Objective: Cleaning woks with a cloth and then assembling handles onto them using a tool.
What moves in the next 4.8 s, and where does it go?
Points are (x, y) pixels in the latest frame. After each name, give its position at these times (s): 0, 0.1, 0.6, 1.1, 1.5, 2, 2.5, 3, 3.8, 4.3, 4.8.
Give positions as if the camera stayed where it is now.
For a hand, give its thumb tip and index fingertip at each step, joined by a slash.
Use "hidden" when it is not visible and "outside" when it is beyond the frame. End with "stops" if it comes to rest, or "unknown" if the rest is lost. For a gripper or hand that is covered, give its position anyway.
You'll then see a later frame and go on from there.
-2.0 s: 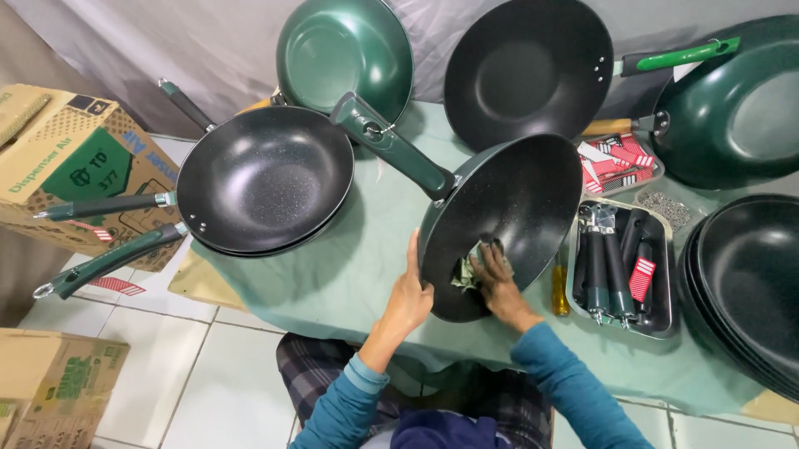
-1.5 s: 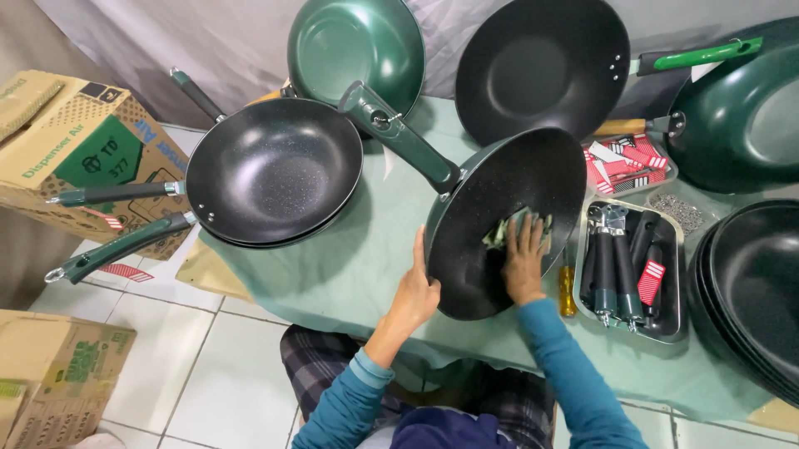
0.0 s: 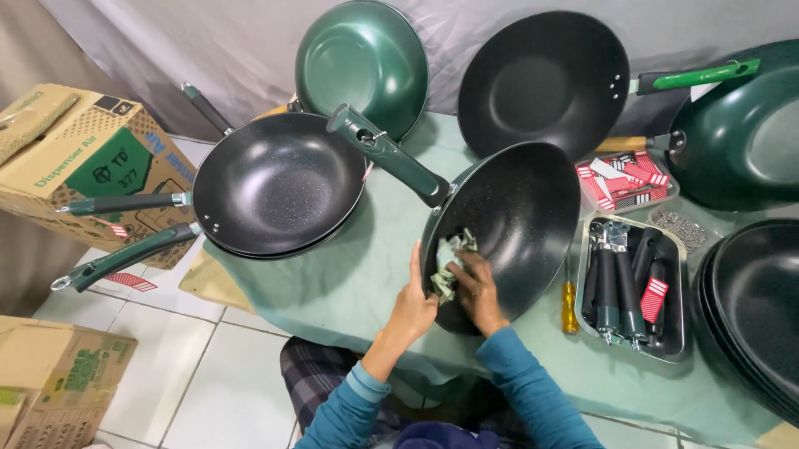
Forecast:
wok with dark green handle: (502, 237) (501, 236) (497, 235) (498, 236) (494, 236) (499, 238) (500, 240) (508, 241) (428, 249) (429, 253) (383, 213)
green patterned cloth: (449, 259) (480, 245) (444, 259) (465, 197) (449, 222) (455, 199) (556, 185) (451, 278) (539, 260) (544, 264) (544, 264)
left hand: (429, 296)/(417, 241) (430, 297)/(418, 241) (429, 300)/(414, 243) (432, 300)/(415, 245) (432, 302)/(413, 246) (434, 301)/(413, 246) (441, 297)/(417, 240) (440, 296)/(422, 243) (370, 321)/(346, 275) (368, 323)/(344, 272) (319, 298)/(302, 249)
right hand: (461, 276)/(447, 263) (492, 261)/(482, 241) (450, 274)/(439, 262) (461, 219)/(462, 192) (438, 234)/(464, 201) (451, 212)/(455, 192) (562, 204)/(567, 184) (456, 319)/(449, 296) (550, 277)/(547, 259) (489, 316)/(513, 296) (478, 268)/(481, 260)

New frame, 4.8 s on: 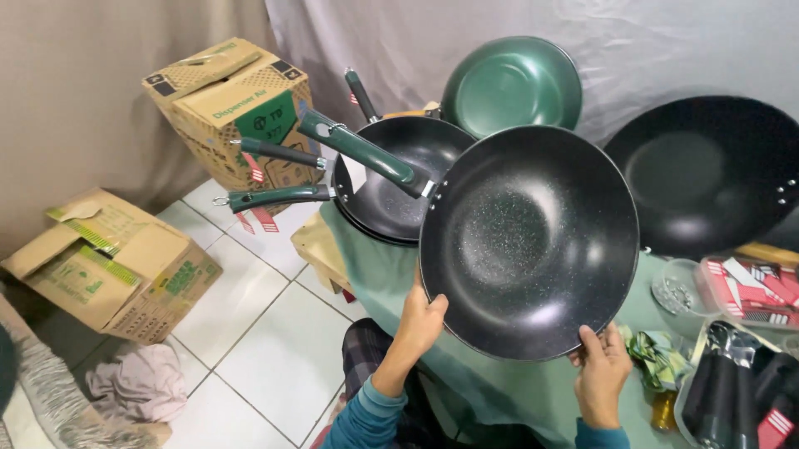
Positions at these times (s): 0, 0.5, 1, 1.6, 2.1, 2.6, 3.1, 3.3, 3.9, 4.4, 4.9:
wok with dark green handle: (528, 242) (445, 173) (422, 175) (415, 177) stops
left hand: (439, 298)/(433, 248) (381, 226)/(356, 201) (359, 209)/(339, 187) (357, 213)/(340, 193) (357, 213)/(337, 193) (526, 272)/(539, 262) (727, 400)/(745, 404) (779, 425)/(791, 430) outside outside outside
right hand: (585, 326)/(589, 319) (527, 224)/(533, 209) (500, 209)/(502, 199) (489, 210)/(488, 202) (486, 203)/(494, 194) (600, 288)/(597, 275) outside outside outside outside outside

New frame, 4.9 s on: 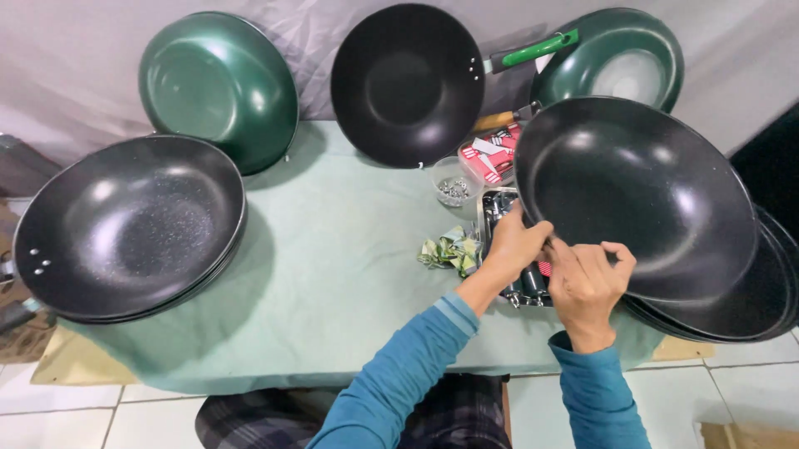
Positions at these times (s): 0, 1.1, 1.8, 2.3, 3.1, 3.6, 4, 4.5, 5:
green wok without handle: (634, 200) (384, 246) (375, 243) (361, 210) (358, 240) (360, 226) stops
left hand: (551, 230)/(541, 215) (361, 306)/(352, 296) (374, 306)/(367, 308) (330, 271)/(348, 280) (327, 291)/(345, 280) (356, 289)/(367, 287) (359, 299)/(361, 296) (398, 305)/(403, 292) (468, 311)/(480, 302)
right hand: (560, 243)/(553, 244) (366, 317)/(361, 317) (386, 297)/(384, 292) (358, 310)/(365, 277) (395, 298)/(374, 287) (388, 292)/(385, 268) (387, 292)/(385, 267) (408, 289)/(400, 273) (487, 304)/(472, 291)

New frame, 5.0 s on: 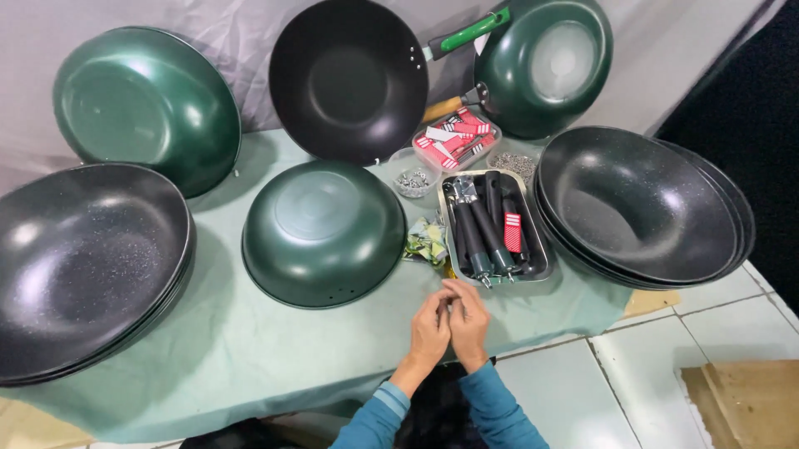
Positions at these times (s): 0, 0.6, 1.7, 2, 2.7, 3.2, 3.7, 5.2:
black handle with metal bracket: (493, 203) (493, 203) (493, 203) (493, 203) (493, 203) (493, 200) (505, 196) (380, 269)
plain black handle: (513, 224) (511, 230) (528, 244) (529, 243) (519, 224) hidden hidden (509, 227)
left hand: (444, 304)/(454, 293) (503, 284)/(504, 261) (497, 288)/(502, 269) (494, 290)/(498, 273) (493, 280)/(494, 265) (493, 276)/(488, 258) (490, 274)/(489, 258) (333, 324)/(328, 315)
right hand: (461, 293)/(443, 283) (527, 255)/(522, 246) (549, 275)/(560, 260) (545, 271)/(555, 258) (500, 212)/(500, 209) (483, 201)/(502, 185) (492, 196)/(512, 179) (417, 254)/(425, 262)

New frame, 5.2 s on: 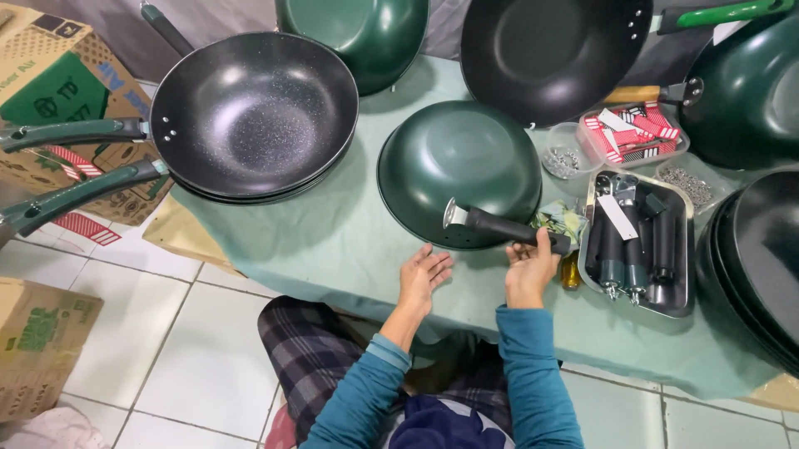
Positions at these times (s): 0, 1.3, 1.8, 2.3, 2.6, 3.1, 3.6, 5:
black handle with metal bracket: (504, 227) (403, 242) (370, 229) stops
left hand: (436, 258)/(429, 248) (396, 232)/(371, 227) (380, 228)/(361, 201) (446, 252)/(448, 242) (441, 250)/(445, 250) (442, 244)/(445, 247) (446, 240)/(447, 245) (449, 254)/(447, 238)
right hand: (544, 228)/(545, 240) (420, 275)/(427, 256) (411, 262)/(412, 247) (475, 264)/(472, 251) (480, 263)/(473, 252) (483, 260)/(475, 251) (481, 261)/(474, 250) (474, 261)/(481, 253)

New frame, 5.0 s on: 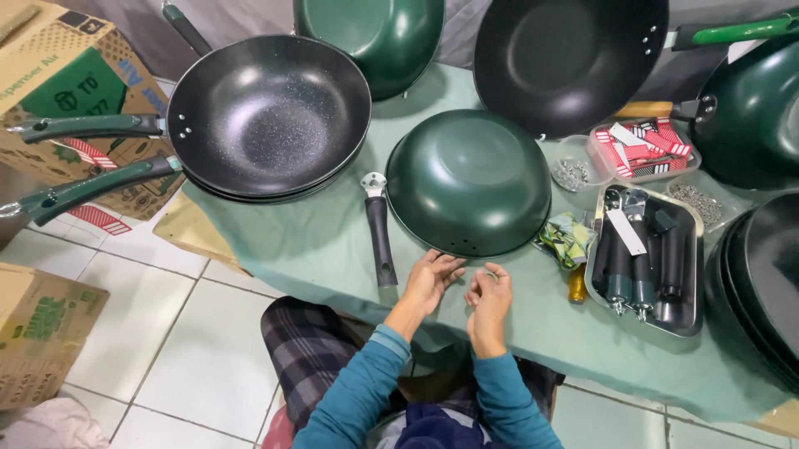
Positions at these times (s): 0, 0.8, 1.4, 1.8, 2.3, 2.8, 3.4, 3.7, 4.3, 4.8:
green wok without handle: (468, 182) (465, 184) (462, 176) (470, 166) stops
black handle with metal bracket: (380, 234) (372, 233) (482, 236) (498, 231) (499, 246) (493, 271) (475, 278) stops
left hand: (453, 265)/(452, 248) (449, 264)/(444, 245) (445, 246)/(445, 237) (455, 212)/(461, 227) (459, 194)/(447, 224) (465, 189)/(487, 202) (459, 196)/(481, 214) (471, 202)/(485, 219) stops
right hand: (479, 273)/(486, 265) (375, 268)/(371, 242) (481, 280)/(483, 253) (492, 280)/(504, 252) (488, 299)/(508, 278) (472, 320)/(494, 299) (450, 327)/(464, 311) (449, 329)/(464, 311) (449, 326)/(467, 301) (449, 327)/(465, 302)

